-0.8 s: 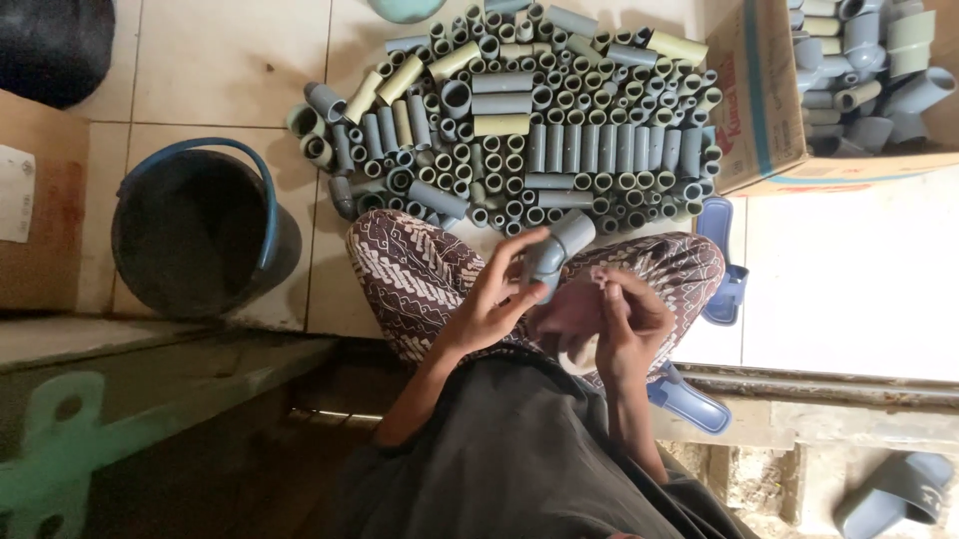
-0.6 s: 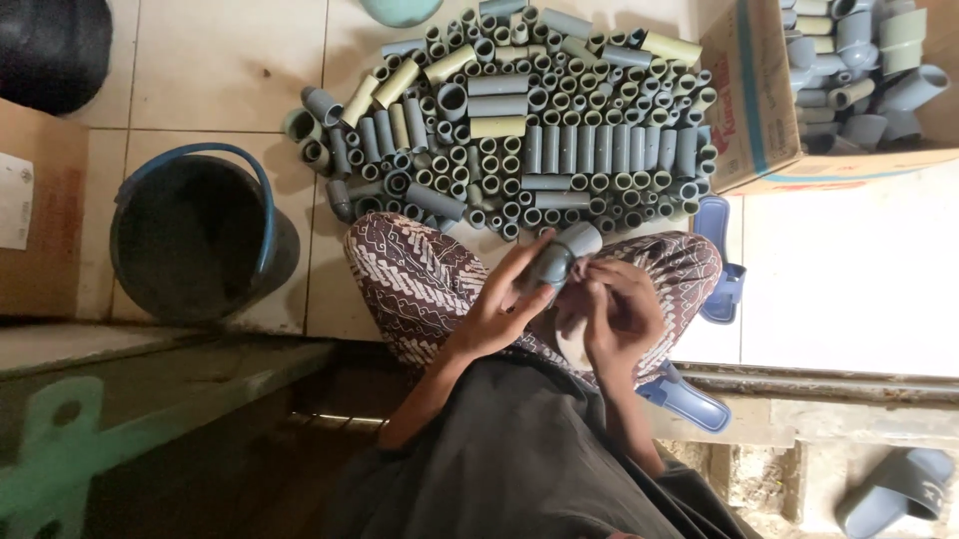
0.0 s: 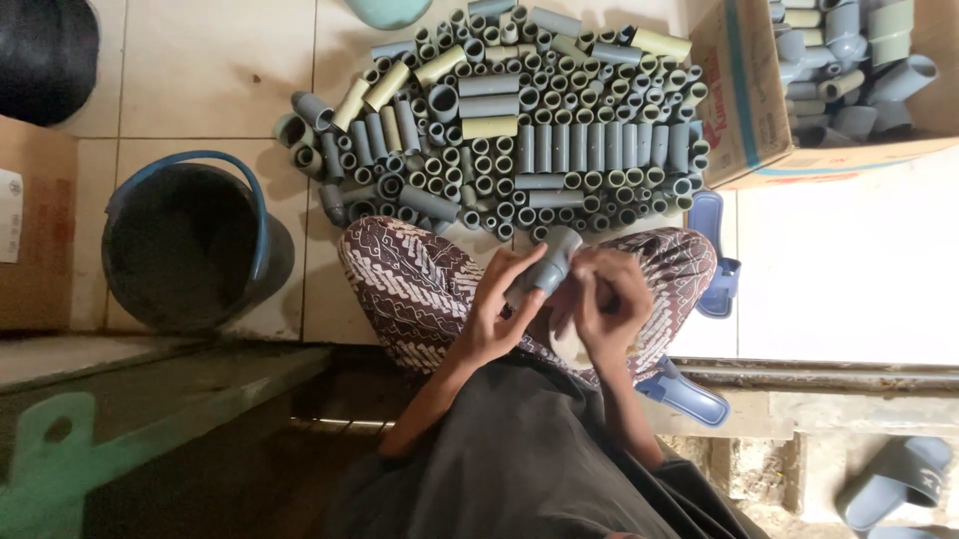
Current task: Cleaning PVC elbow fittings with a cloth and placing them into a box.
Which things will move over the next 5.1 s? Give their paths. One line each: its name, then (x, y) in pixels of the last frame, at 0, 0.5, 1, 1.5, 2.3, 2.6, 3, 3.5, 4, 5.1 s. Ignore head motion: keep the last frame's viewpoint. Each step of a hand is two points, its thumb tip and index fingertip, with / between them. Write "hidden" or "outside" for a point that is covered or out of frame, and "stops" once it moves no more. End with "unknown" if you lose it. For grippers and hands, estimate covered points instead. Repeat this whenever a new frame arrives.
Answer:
grey PVC elbow fitting: (553, 260) (545, 263) (546, 272) (541, 270) (512, 275) (511, 273) (510, 271) (499, 274) (484, 269) (475, 280)
pink cloth: (571, 302) (565, 298) (573, 292) (577, 285) (557, 275) (553, 278) (550, 287) (546, 294) (537, 323) (508, 309)
left hand: (542, 297)/(546, 250) (543, 300)/(554, 263) (544, 303)/(552, 294) (537, 294)/(525, 264) (522, 290)/(501, 264) (513, 286)/(500, 265) (527, 292)/(502, 256) (522, 283)/(495, 277) (509, 284)/(472, 267) (499, 285)/(462, 279)
right hand: (578, 262)/(581, 264) (567, 263)/(571, 264) (567, 242)/(571, 245) (563, 265)/(590, 240) (538, 277)/(529, 263) (544, 273)/(532, 269) (554, 258)/(555, 252) (541, 289)/(531, 296) (561, 304)/(557, 298) (517, 288)/(521, 290)

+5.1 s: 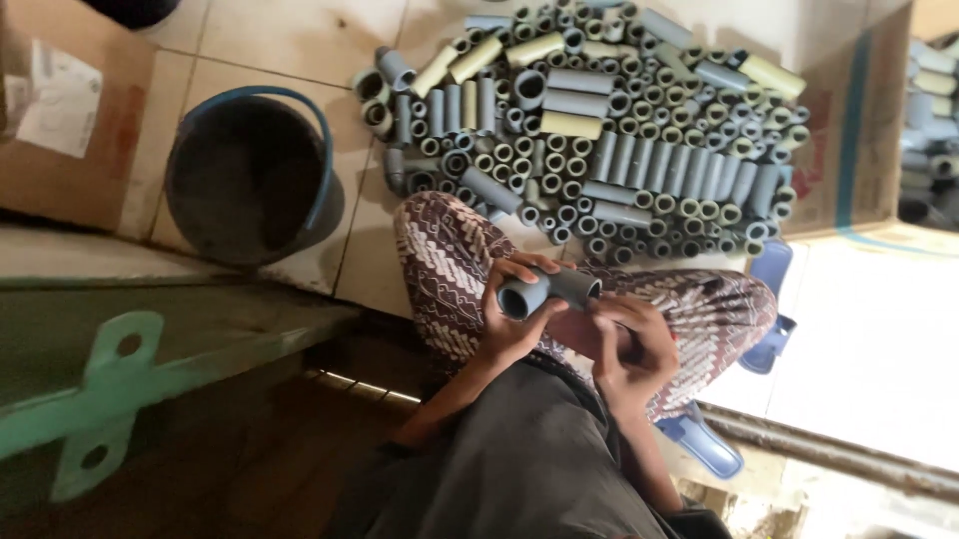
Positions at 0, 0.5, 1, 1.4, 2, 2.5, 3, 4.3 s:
grey PVC elbow fitting: (547, 289) (478, 220) (386, 56) (399, 23) (415, 54) (411, 50) (413, 46) (410, 69)
pink cloth: (578, 328) (544, 309) (548, 281) (546, 267) (547, 267) (547, 265) (548, 264) (556, 267)
left hand: (571, 300)/(534, 285) (495, 230)/(454, 202) (392, 66)/(370, 36) (394, 32)/(395, 3) (402, 61)/(422, 35) (426, 38)/(415, 32) (419, 40)/(406, 32) (406, 33)/(402, 49)
right hand: (594, 310)/(596, 312) (555, 294)/(555, 293) (574, 270)/(577, 268) (567, 252)/(569, 251) (573, 252)/(574, 248) (574, 249)/(574, 245) (574, 250)/(575, 244) (585, 253)/(585, 248)

